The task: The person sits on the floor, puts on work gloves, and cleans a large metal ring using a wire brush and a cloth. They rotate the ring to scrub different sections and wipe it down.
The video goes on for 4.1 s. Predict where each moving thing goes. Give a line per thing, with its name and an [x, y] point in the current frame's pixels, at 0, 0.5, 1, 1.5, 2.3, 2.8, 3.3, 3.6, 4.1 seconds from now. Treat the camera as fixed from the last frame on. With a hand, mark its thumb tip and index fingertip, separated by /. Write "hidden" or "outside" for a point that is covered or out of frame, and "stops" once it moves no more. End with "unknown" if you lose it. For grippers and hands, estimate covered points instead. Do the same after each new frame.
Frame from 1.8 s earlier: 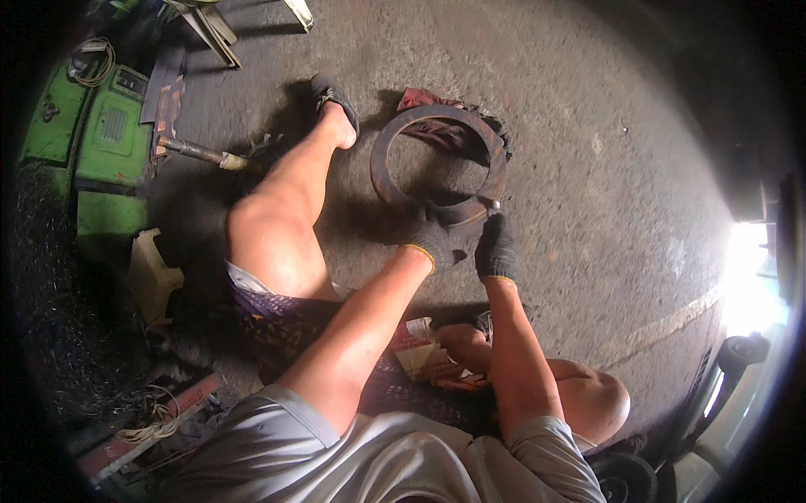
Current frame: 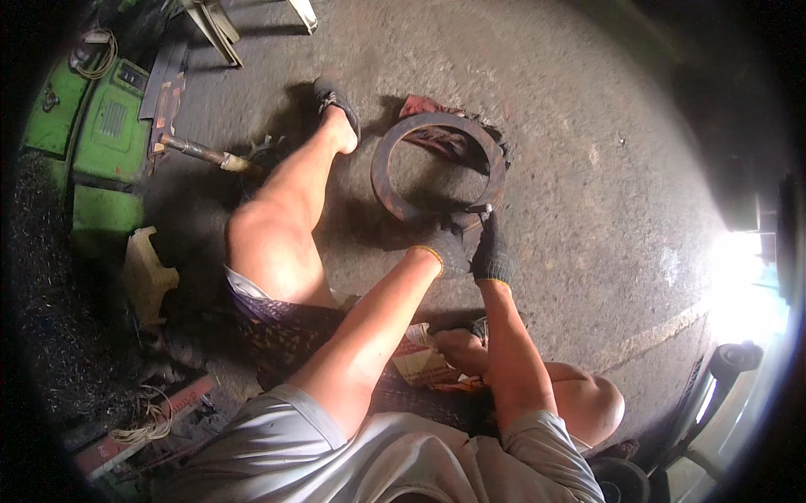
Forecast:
small metal hammer: [484, 214] [485, 210] [490, 211] [488, 205] [492, 202] [492, 201] [523, 185] [499, 209] [491, 213]
right hand: [482, 230]/[493, 204] [486, 231]/[497, 204] [495, 235]/[499, 206] [492, 227]/[495, 200] [498, 227]/[499, 196] [497, 222]/[497, 196] [509, 203]/[509, 198] [494, 224]/[499, 223] [488, 228]/[492, 235]

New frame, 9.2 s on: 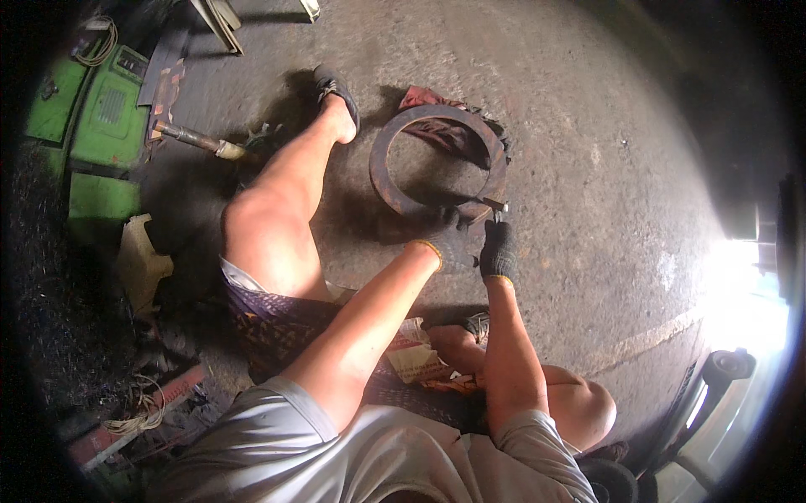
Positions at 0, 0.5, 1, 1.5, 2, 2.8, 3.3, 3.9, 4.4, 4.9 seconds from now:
right hand: [490, 228]/[492, 222] [497, 234]/[493, 224] [495, 223]/[496, 226] [496, 223]/[498, 225] [490, 241]/[488, 228] [474, 255]/[484, 229] [474, 256]/[486, 234] [473, 249]/[487, 227] [476, 252]/[487, 232] [478, 243]/[489, 229]

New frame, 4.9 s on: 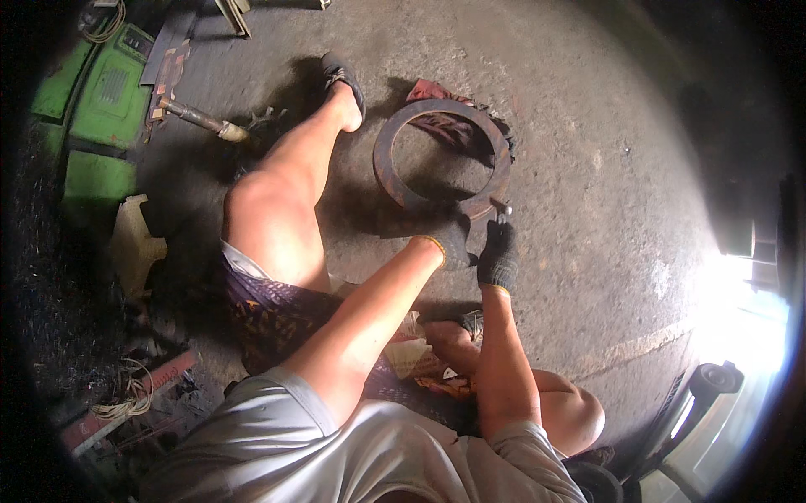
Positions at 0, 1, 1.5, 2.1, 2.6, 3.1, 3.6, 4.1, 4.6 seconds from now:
small metal hammer: [501, 211] [480, 221] [480, 224] [486, 213] stops
left hand: [468, 249]/[454, 223] [472, 248]/[462, 212] [466, 250]/[455, 220] [463, 256]/[451, 214] [464, 248]/[454, 208] [460, 248]/[453, 212] [462, 239]/[449, 200] [462, 237]/[446, 198] [462, 239]/[447, 204]
right hand: [477, 240]/[490, 226] [477, 235]/[476, 226] [476, 240]/[477, 234] [483, 227]/[486, 226] [480, 237]/[478, 216] [466, 243]/[475, 216] [469, 233]/[480, 221] [468, 243]/[473, 221] [458, 244]/[475, 215]

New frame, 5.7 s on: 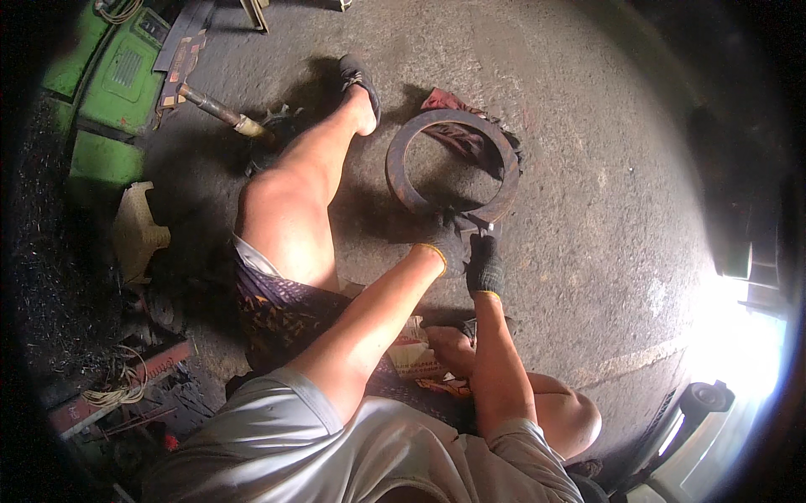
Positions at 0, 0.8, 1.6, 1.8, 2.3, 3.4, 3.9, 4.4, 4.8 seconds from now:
small metal hammer: [481, 226] [481, 226] [496, 217] [493, 220] [488, 218] [496, 215] [490, 213] [544, 202] [619, 231]
left hand: [462, 247]/[453, 218] [465, 243]/[463, 225] [468, 254]/[458, 230] [471, 261]/[463, 224] [470, 259]/[470, 213] [467, 256]/[456, 227] [473, 259]/[471, 219] [467, 255]/[461, 220] [493, 218]/[486, 181]
right hand: [461, 255]/[474, 231] [466, 257]/[475, 229] [473, 245]/[482, 225] [483, 241]/[486, 226] [486, 243]/[484, 222] [486, 241]/[485, 220] [486, 227]/[488, 225] [538, 209]/[537, 219] [628, 205]/[629, 217]

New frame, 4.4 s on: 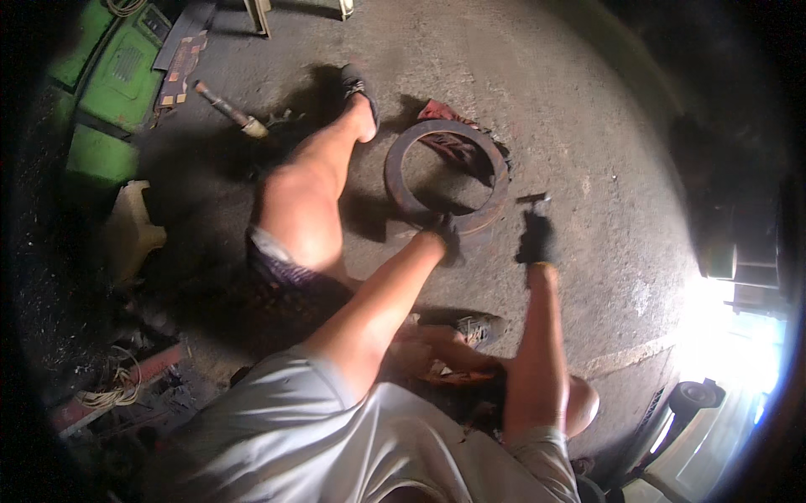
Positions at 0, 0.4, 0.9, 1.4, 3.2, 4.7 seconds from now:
small metal hammer: [534, 205] [611, 213] [624, 211] [638, 209] [523, 301] [523, 301]
left hand: [460, 257]/[454, 224] [487, 221]/[480, 187] [490, 197]/[484, 169] [420, 227]/[403, 213] [211, 170]/[226, 142] [368, 167]/[393, 135]
right hand: [527, 213]/[526, 223] [611, 208]/[612, 219] [596, 200]/[598, 204] [635, 222]/[633, 213] [640, 214]/[633, 205] [564, 186]/[565, 192]

